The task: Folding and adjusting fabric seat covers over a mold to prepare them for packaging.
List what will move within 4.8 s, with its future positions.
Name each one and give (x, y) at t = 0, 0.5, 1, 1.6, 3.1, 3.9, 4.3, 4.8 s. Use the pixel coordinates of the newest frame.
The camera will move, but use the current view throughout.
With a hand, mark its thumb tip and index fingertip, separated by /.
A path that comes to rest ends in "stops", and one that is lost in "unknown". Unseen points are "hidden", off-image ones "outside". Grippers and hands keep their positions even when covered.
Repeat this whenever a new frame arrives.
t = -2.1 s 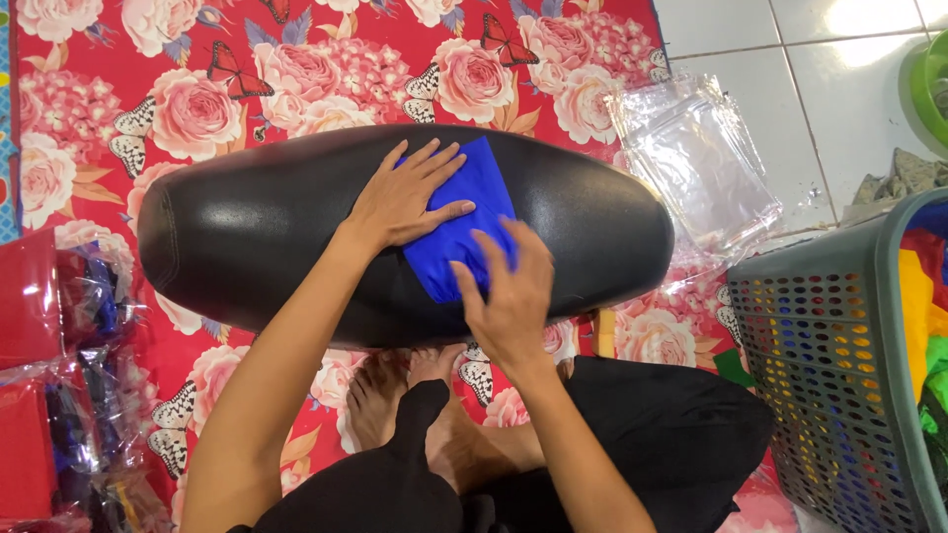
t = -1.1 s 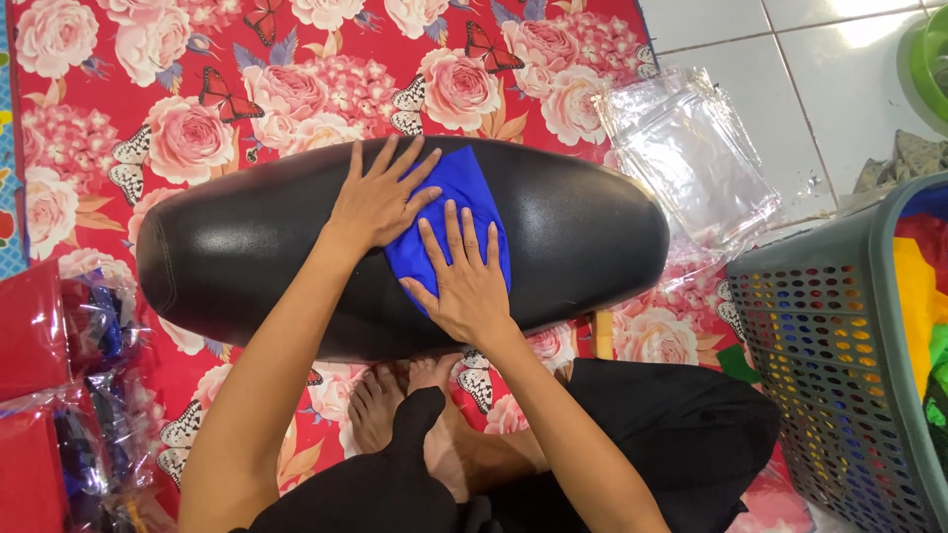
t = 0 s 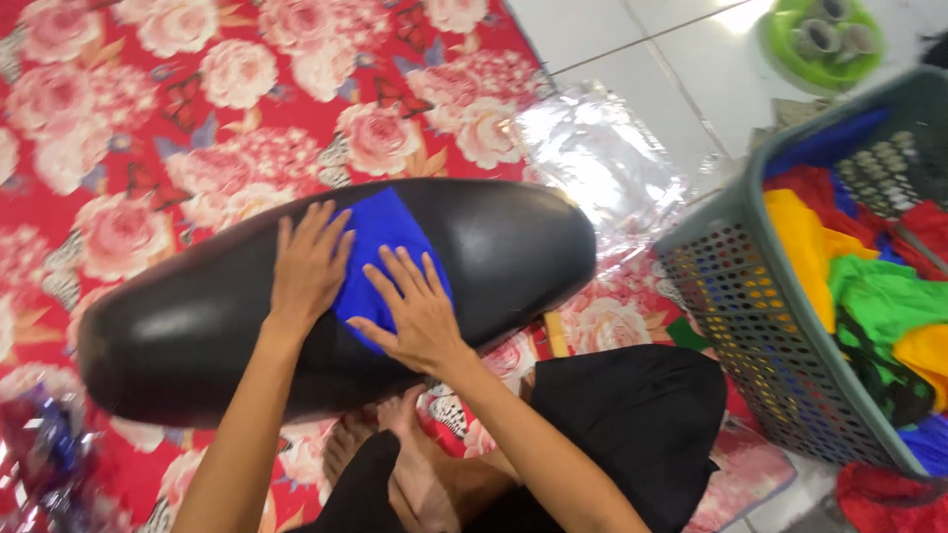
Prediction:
clear plastic bag: hidden hidden (602, 163) (597, 157) (237, 294) (267, 317) (228, 281) (213, 248)
left hand: (353, 235)/(348, 210) (258, 306)/(243, 278) (274, 313)/(260, 281) (272, 307)/(258, 275) (124, 326)/(142, 292) (163, 333)/(123, 341) (286, 394)/(226, 312) (154, 355)/(145, 320)
right hand: (352, 324)/(365, 264) (600, 212)/(601, 192) (607, 215)/(607, 212) (645, 151)/(647, 147) (344, 317)/(323, 292) (327, 314)/(350, 325) (231, 387)/(261, 368) (267, 332)/(253, 328)

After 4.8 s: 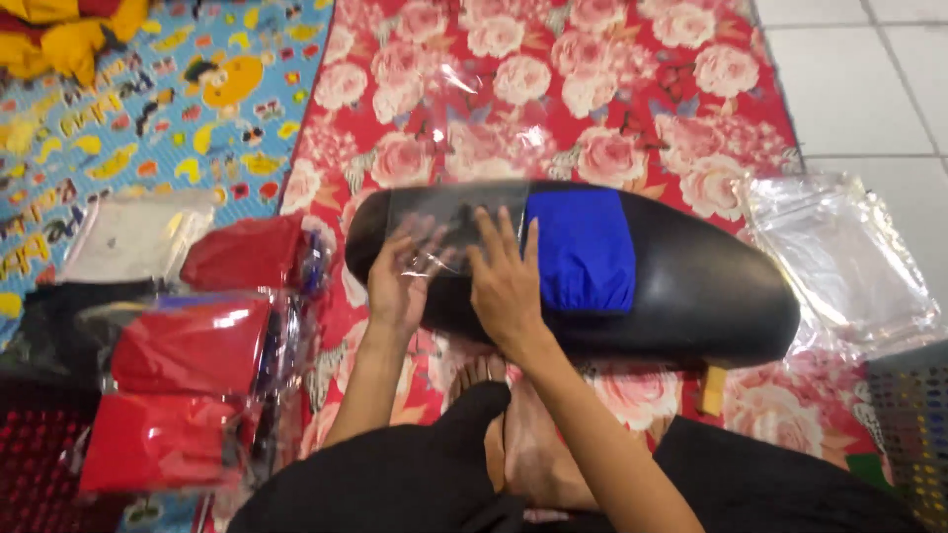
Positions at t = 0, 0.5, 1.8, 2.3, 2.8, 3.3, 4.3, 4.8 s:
folded blue fabric seat cover: (582, 249) (582, 249) (582, 249) (582, 249) (582, 249) (582, 249) (580, 248) (596, 305)
clear plastic bag: (474, 185) (476, 223) (467, 203) (470, 210) (475, 208) stops
left hand: (408, 241)/(411, 218) (415, 264)/(414, 253) (458, 175)/(458, 160) (439, 170)/(432, 158) (416, 171)/(431, 172) (439, 172)/(448, 157) (585, 285)/(562, 293) (600, 353)/(580, 377)
right hand: (479, 260)/(472, 252) (521, 239)/(509, 236) (517, 246)/(517, 234) (526, 251)/(522, 246) (544, 228)/(540, 222) (541, 262)/(533, 240) (603, 306)/(639, 281) (634, 328)/(633, 348)

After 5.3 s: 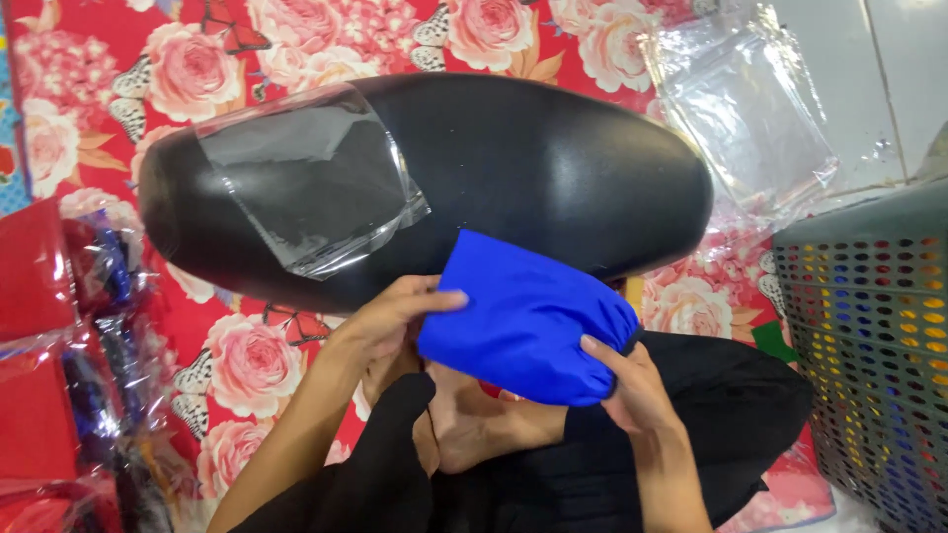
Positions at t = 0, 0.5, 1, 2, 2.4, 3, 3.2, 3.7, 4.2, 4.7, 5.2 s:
folded blue fabric seat cover: (526, 318) (510, 355) (530, 315) (460, 252) (456, 251) (476, 244) (477, 249) (496, 288) (441, 165) (562, 251) (509, 300)
clear plastic bag: (311, 181) (311, 181) (332, 172) (330, 145) (334, 159) (321, 153) (316, 149) (343, 157) (422, 227) (408, 173) (390, 171)
left hand: (455, 295)/(464, 295) (436, 333)/(447, 320) (368, 257)/(366, 237) (370, 222)/(351, 195) (355, 202)/(356, 194) (347, 210)/(365, 205) (366, 214)/(370, 190) (369, 230)/(376, 195) (436, 271)/(461, 253) (438, 257)/(455, 225) (433, 262)/(464, 217)
right hand: (585, 339)/(587, 313) (576, 359)/(570, 359) (585, 350)/(582, 334) (519, 290)/(519, 275) (511, 291)/(509, 273) (529, 293)/(529, 273) (534, 295)/(535, 274) (587, 298)/(585, 285) (500, 197)/(491, 175) (617, 336)/(623, 318) (547, 376)/(549, 336)

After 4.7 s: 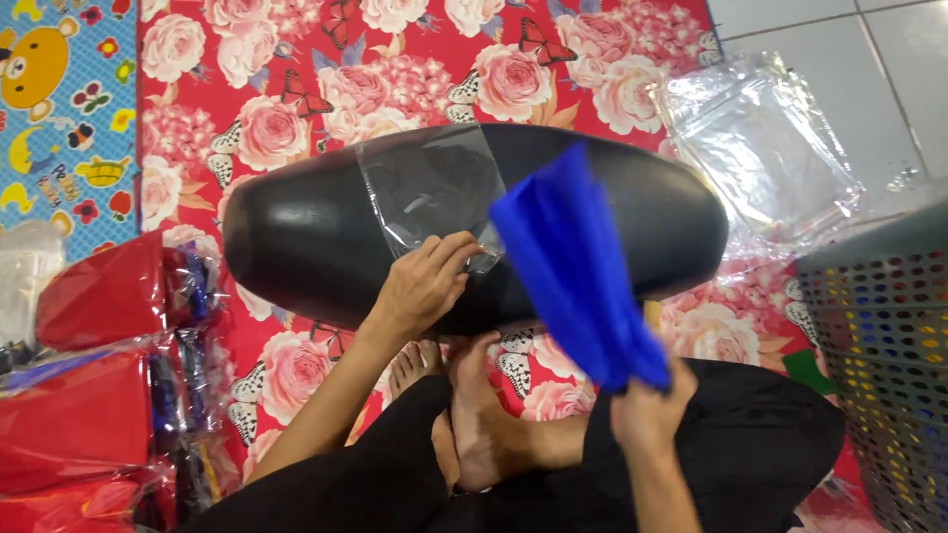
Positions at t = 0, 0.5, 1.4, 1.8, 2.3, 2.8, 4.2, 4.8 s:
folded blue fabric seat cover: (578, 274) (527, 322) (523, 333) (527, 326) (537, 329) (532, 305) (512, 231) (507, 233)
clear plastic bag: (434, 195) (420, 191) (414, 193) (426, 187) (437, 194) (458, 204) (485, 219) (487, 219)
left hand: (460, 275)/(475, 244) (455, 279)/(483, 236) (463, 261)/(497, 234) (463, 270)/(507, 236) (496, 279)/(526, 244) (511, 320)/(563, 283) (525, 323)/(569, 306) (500, 305)/(510, 307)
right hand: (634, 355)/(639, 337) (565, 397)/(566, 355) (522, 399)/(531, 365) (554, 401)/(548, 350) (584, 400)/(568, 345) (572, 367)/(571, 349) (555, 298)/(555, 296) (554, 277)/(560, 286)

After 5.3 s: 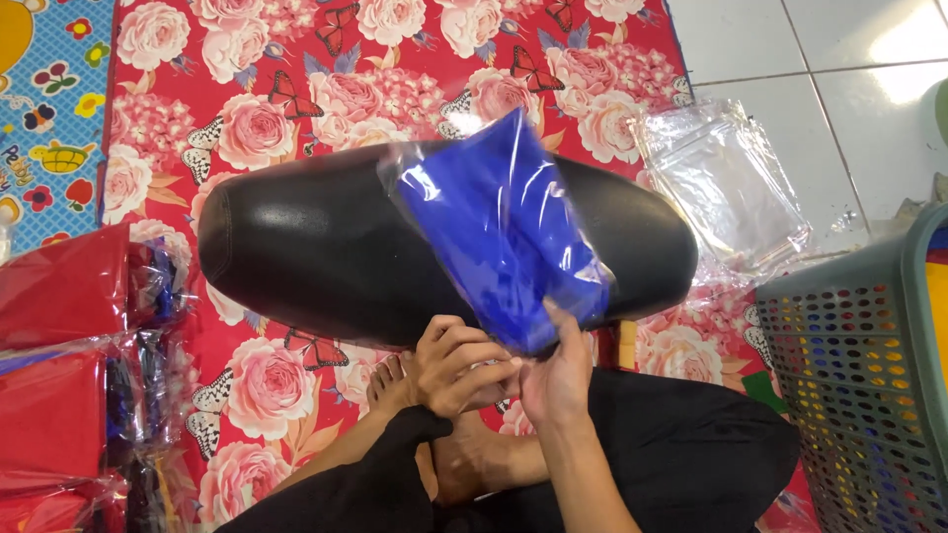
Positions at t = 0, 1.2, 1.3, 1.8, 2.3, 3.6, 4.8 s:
folded blue fabric seat cover: (504, 234) (493, 238) (492, 237) (483, 221) (478, 221) (452, 220) (466, 211)
clear plastic bag: (496, 230) (488, 236) (488, 236) (488, 231) (485, 230) (453, 231) (463, 229)
left hand: (514, 359)/(514, 367) (505, 329)/(502, 326) (501, 330)/(502, 332) (504, 327)/(501, 322) (501, 311)/(499, 315) (432, 319)/(410, 318) (478, 240)/(492, 213)
right hand: (550, 288)/(553, 295) (548, 293)/(533, 288) (545, 298)/(533, 289) (527, 262)/(515, 266) (529, 268)/(521, 270) (479, 270)/(479, 283) (516, 305)/(546, 312)

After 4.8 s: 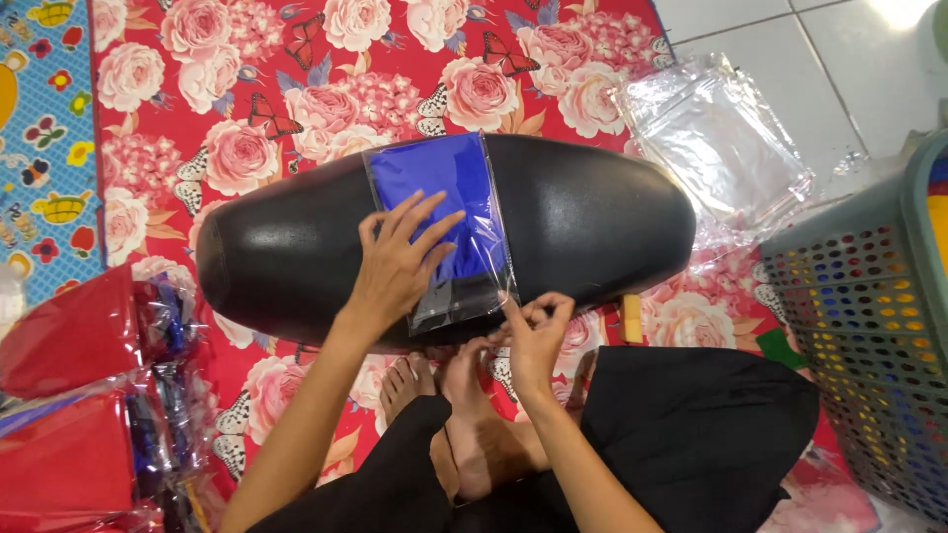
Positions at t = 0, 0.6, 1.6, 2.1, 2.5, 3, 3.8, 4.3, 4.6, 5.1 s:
left hand: (455, 239)/(465, 210) (481, 281)/(499, 239) (468, 281)/(469, 245) (468, 279)/(469, 252) (469, 282)/(474, 259) (468, 283)/(471, 263) (435, 297)/(434, 244) (434, 302)/(424, 283) (427, 293)/(423, 292) (400, 313)/(398, 317)
right hand: (507, 298)/(539, 301) (527, 311)/(527, 290) (409, 265)/(402, 222) (397, 231)/(378, 194) (388, 220)/(374, 177) (384, 214)/(371, 164) (486, 298)/(494, 214) (469, 297)/(475, 265) (474, 284)/(473, 267) (507, 282)/(511, 289)

